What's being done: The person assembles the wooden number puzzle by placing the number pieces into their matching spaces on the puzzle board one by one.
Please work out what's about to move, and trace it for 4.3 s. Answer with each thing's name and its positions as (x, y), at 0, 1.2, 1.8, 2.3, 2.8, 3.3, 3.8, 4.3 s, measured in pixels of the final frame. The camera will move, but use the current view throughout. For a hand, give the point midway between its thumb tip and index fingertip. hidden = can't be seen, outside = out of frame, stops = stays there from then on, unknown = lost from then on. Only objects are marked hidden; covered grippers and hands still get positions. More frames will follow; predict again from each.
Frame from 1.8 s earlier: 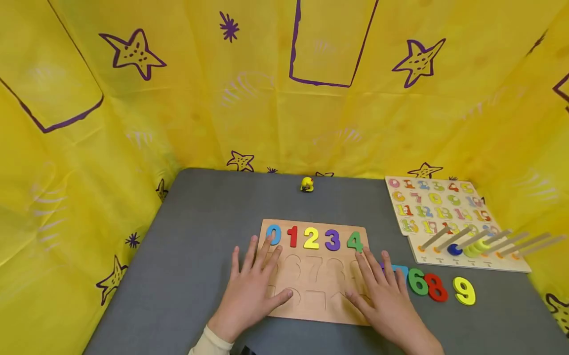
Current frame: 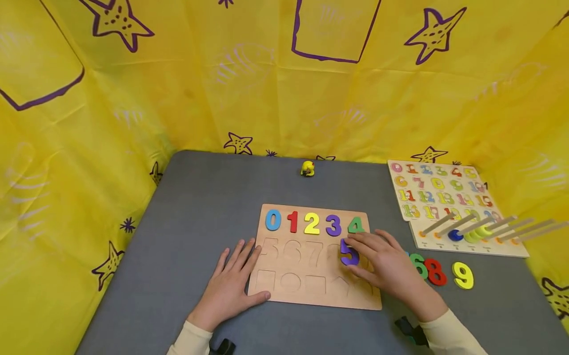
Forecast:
purple number 5 piece: (349, 252) (270, 253) stops
right hand: (344, 258) (263, 255) (263, 255) (263, 254) (326, 257) (413, 272) stops

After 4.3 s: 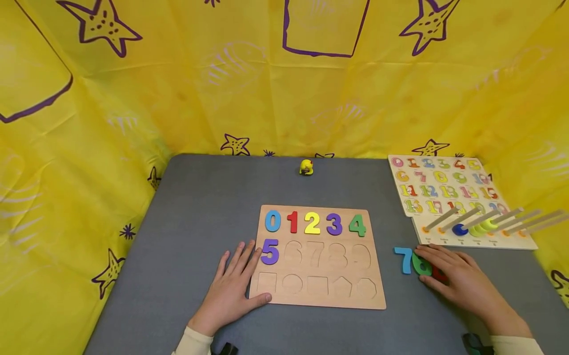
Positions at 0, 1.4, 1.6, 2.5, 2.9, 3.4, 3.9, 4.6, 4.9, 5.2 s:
green number 6 piece: (422, 263) (340, 255) (321, 257) (293, 253) stops
right hand: (416, 267) (333, 261) (314, 262) (286, 257) (284, 257) (288, 257) (365, 258) (397, 264) stops

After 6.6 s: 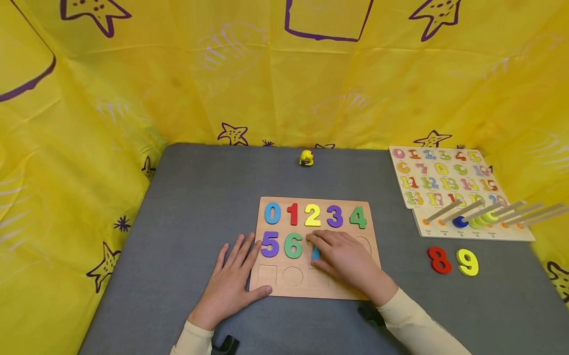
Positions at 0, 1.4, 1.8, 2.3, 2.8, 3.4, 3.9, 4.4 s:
red number 8 piece: (439, 259) (439, 259) (439, 259) (439, 259) (440, 262) (439, 261) (414, 257) (353, 249)
right hand: (306, 252) (332, 253) (410, 258) (429, 269) (429, 266) (430, 265) (402, 258) (344, 252)

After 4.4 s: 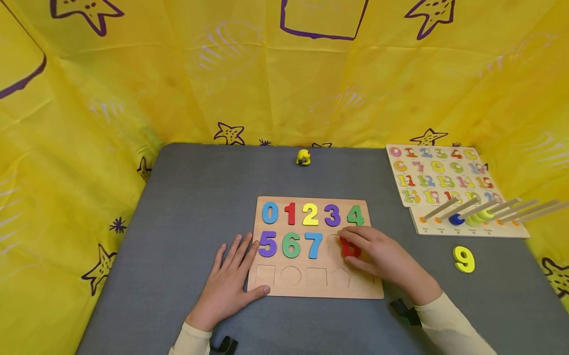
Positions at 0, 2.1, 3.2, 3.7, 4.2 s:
red number 8 piece: (350, 248) (336, 246) stops
yellow number 9 piece: (464, 259) hidden (463, 260) (464, 259) (431, 252)
right hand: (341, 251) (418, 254) (453, 261) (456, 260) (425, 254)

